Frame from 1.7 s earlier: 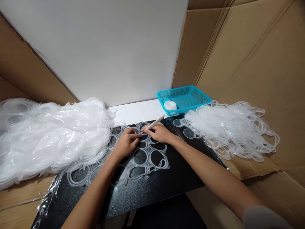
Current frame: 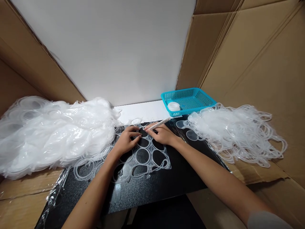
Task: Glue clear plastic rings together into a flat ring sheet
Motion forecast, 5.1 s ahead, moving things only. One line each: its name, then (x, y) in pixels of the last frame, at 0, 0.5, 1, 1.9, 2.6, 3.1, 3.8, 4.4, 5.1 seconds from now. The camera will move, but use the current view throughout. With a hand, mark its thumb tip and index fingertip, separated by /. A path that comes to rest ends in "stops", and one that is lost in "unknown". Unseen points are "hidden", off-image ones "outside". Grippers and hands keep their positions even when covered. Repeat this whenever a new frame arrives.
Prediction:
white pen-shaped tool: (158, 124) (155, 124) (153, 133) (175, 114) (164, 121) (165, 116) (166, 131) (162, 132) (160, 135)
small clear plastic disc: hidden hidden hidden hidden hidden hidden (156, 125) (145, 130) (142, 132)
left hand: (141, 137)/(143, 136) (141, 138)/(143, 139) (141, 141)/(145, 140) (141, 141)/(140, 143) (140, 138)/(141, 135) (140, 138)/(141, 135) (140, 137)/(141, 135) (146, 133)/(145, 127) (141, 128)/(141, 137)
right hand: (146, 131)/(143, 132) (144, 133)/(142, 135) (144, 137)/(140, 138) (166, 112)/(162, 111) (157, 120)/(153, 120) (157, 121)/(154, 125) (158, 125)/(156, 126) (145, 128)/(147, 126) (143, 136)/(143, 132)

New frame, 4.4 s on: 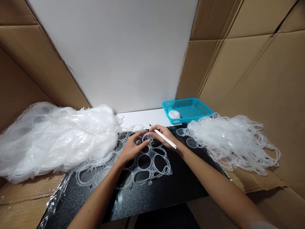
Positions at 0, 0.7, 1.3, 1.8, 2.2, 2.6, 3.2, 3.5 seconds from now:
white pen-shaped tool: (164, 138) (162, 141) (168, 134) (167, 138) (186, 106) (179, 106) (177, 115) (181, 111)
small clear plastic disc: (148, 136) (145, 138) (146, 136) (150, 133) (173, 106) (172, 110) (171, 113) (172, 112)
left hand: (149, 139)/(148, 133) (145, 134)/(144, 142) (144, 134)/(145, 138) (145, 136)/(147, 135) (147, 143)/(148, 143) stops
right hand: (149, 134)/(150, 132) (146, 142)/(146, 138) (150, 133)/(147, 131) (154, 129)/(153, 129) (175, 104)/(175, 106) (172, 107)/(173, 109) (171, 115)/(171, 114) (174, 110)/(175, 110)

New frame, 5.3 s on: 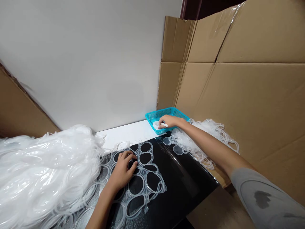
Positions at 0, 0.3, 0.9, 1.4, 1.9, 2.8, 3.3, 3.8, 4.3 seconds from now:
white pen-shaped tool: hidden (167, 119) (170, 116) (163, 122) (160, 120) (164, 117) (162, 123) (162, 123) (162, 119)

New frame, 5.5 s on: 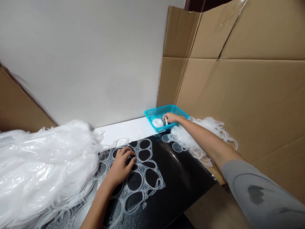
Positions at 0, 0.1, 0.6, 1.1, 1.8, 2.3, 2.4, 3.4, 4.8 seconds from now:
white pen-shaped tool: (166, 121) (166, 118) (162, 122) (162, 123) (166, 115) (151, 144) (152, 150) (141, 144) (145, 149)
left hand: (135, 157)/(136, 156) (134, 157)/(136, 156) (134, 157)/(136, 157) (135, 157)/(136, 156) (134, 157)/(136, 156) (131, 152)/(130, 145) (131, 151)/(131, 144) (128, 166)/(134, 164) (126, 168)/(134, 166)
right hand: (164, 123)/(163, 121) (164, 121)/(163, 118) (157, 121)/(158, 120) (159, 121)/(158, 121) (159, 111)/(162, 110) (140, 150)/(134, 159) (142, 151)/(134, 157) (135, 159)/(132, 160) (135, 159)/(132, 161)

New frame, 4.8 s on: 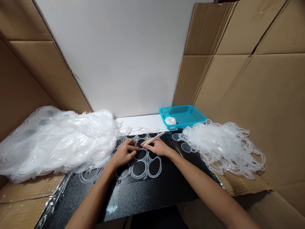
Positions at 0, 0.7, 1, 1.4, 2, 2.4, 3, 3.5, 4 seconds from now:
white pen-shaped tool: (153, 139) (150, 142) (161, 132) (153, 141) (153, 141) (151, 152) (152, 136) (150, 119) (164, 131)
left hand: (136, 151)/(142, 152) (136, 151)/(140, 153) (136, 152)/(140, 154) (136, 152)/(139, 154) (135, 152)/(139, 154) (136, 151)/(140, 154) (135, 154)/(141, 158) (135, 156)/(142, 153) (141, 145)/(142, 138)
right hand: (144, 146)/(141, 147) (142, 145)/(137, 145) (151, 132)/(147, 131) (141, 149)/(139, 150) (142, 147)/(139, 149) (142, 148)/(138, 147) (145, 134)/(142, 134) (144, 120)/(143, 120) (152, 129)/(148, 131)

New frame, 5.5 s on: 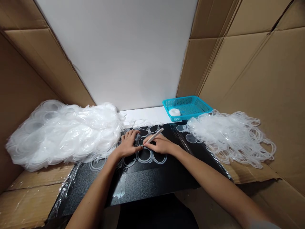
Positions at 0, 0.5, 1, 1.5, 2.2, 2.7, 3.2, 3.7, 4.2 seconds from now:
white pen-shaped tool: (153, 137) (151, 140) (154, 134) (153, 138) (153, 136) (166, 127) (151, 146) stops
left hand: (142, 147)/(141, 134) (143, 145)/(141, 128) (146, 157)/(151, 152) (152, 159)/(151, 151) (152, 165)/(150, 156) (151, 166)/(149, 156) (145, 185)/(146, 171) (147, 181)/(146, 169) (147, 182)/(146, 170)
right hand: (144, 145)/(142, 147) (143, 145)/(140, 147) (144, 144)/(143, 146) (144, 146)/(142, 148) (147, 134)/(142, 133) (155, 125)/(150, 124) (139, 162)/(138, 165) (141, 162)/(140, 163) (141, 163)/(141, 164)

